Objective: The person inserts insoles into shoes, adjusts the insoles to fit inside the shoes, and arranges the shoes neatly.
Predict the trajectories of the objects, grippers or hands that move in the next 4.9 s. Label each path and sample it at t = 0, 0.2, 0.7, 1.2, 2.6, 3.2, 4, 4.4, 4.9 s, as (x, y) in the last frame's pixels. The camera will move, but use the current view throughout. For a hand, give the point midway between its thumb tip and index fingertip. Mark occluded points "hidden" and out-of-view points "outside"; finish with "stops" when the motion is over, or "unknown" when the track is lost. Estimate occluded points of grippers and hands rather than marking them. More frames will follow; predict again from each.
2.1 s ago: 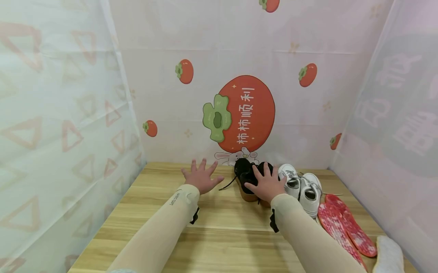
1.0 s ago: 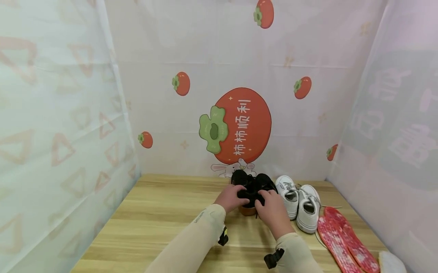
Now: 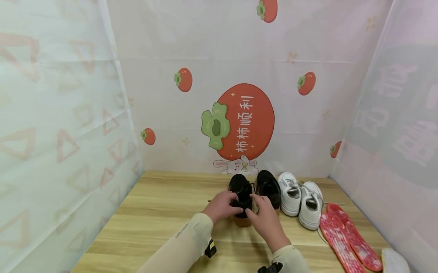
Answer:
black sneaker with gum sole: (241, 198) (239, 204) (238, 214) (238, 212) (238, 216) stops
left hand: (238, 210) (235, 216) (232, 228) (233, 221) (235, 199) (227, 203) (235, 208) (234, 207) (232, 202)
right hand: (245, 203) (242, 210) (241, 223) (242, 224) (244, 201) (251, 201) (238, 208) (237, 202) (238, 202)

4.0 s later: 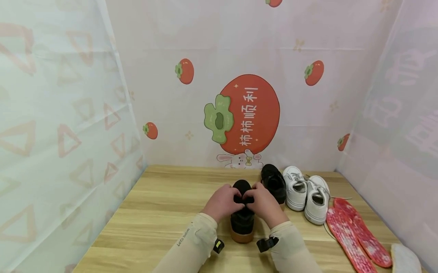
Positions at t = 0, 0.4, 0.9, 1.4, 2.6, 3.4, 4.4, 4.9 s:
left hand: (240, 204) (239, 203) (237, 198) (237, 196) (238, 194) stops
right hand: (242, 203) (241, 198) (242, 198) (242, 196) (245, 196) (278, 191) (344, 226) (343, 242)

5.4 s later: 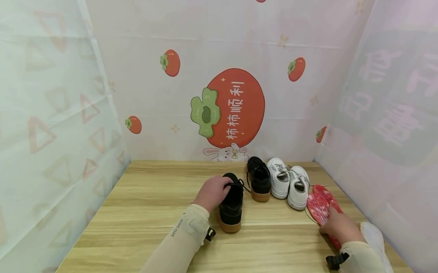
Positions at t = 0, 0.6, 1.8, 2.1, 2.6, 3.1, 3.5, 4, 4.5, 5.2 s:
red patterned insole: (322, 215) (329, 211) (274, 184) (257, 182) (242, 184) (239, 192) (241, 193) (243, 193) (258, 197) (262, 210)
left hand: (228, 186) (228, 187) (229, 187) (235, 178) (228, 171) (226, 176) (229, 179) (231, 179) (226, 181) (228, 196)
right hand: (324, 221) (328, 214) (269, 189) (253, 184) (238, 182) (239, 181) (232, 188) (235, 188) (251, 190) (252, 212)

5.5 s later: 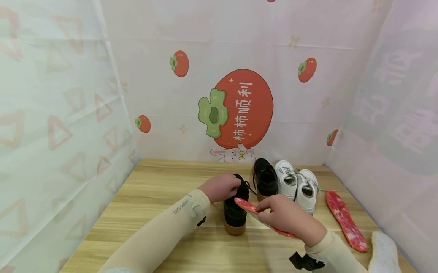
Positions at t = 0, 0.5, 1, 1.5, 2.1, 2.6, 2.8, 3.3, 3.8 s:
black sneaker with gum sole: (235, 208) (235, 208) (235, 208) (233, 210) (236, 197) (237, 208) stops
red patterned insole: (260, 214) (246, 205) (242, 205) (243, 204) (243, 205) (240, 203) (241, 203) (239, 204) hidden
left hand: (233, 192) (233, 188) (233, 189) (234, 195) (238, 216) (236, 209) (237, 208) (235, 208) (237, 219)
right hand: (254, 218) (243, 206) (235, 202) (246, 199) (245, 218) (240, 209) stops

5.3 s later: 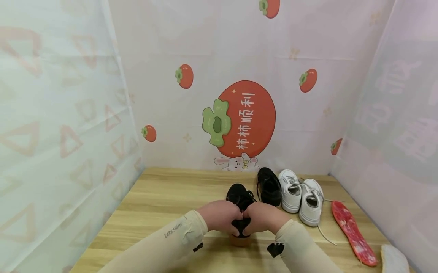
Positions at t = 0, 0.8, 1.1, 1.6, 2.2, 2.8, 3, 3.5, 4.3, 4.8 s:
black sneaker with gum sole: (241, 210) (240, 216) (240, 215) (238, 215) (237, 214) (237, 214) (235, 214) (209, 201) (171, 185) (173, 186)
red patterned insole: hidden (241, 217) (241, 217) (238, 213) (238, 215) (237, 215) (235, 213) (207, 202) (170, 184) (171, 185)
left hand: (232, 232) (239, 208) (238, 206) (234, 199) (229, 206) (228, 207) (227, 206) (199, 197) (159, 180) (159, 179)
right hand: (241, 232) (242, 204) (241, 202) (241, 199) (245, 202) (243, 208) (239, 207) (209, 195) (172, 189) (178, 195)

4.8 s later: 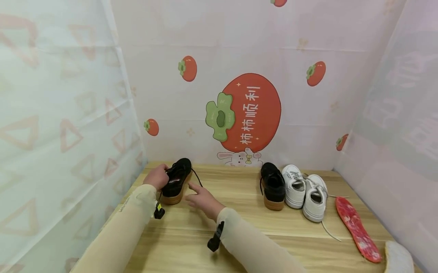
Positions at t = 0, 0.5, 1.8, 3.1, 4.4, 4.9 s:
black sneaker with gum sole: (273, 186) (273, 186) (273, 180) (245, 205) (241, 217) (241, 217)
white sneaker: (294, 186) (294, 186) (294, 186) (294, 186) (277, 195) (287, 191)
left hand: (162, 174) (163, 174) (272, 189) (243, 217) (238, 209) (238, 210)
right hand: (182, 190) (210, 187) (256, 174) (247, 202) (276, 203) (286, 194)

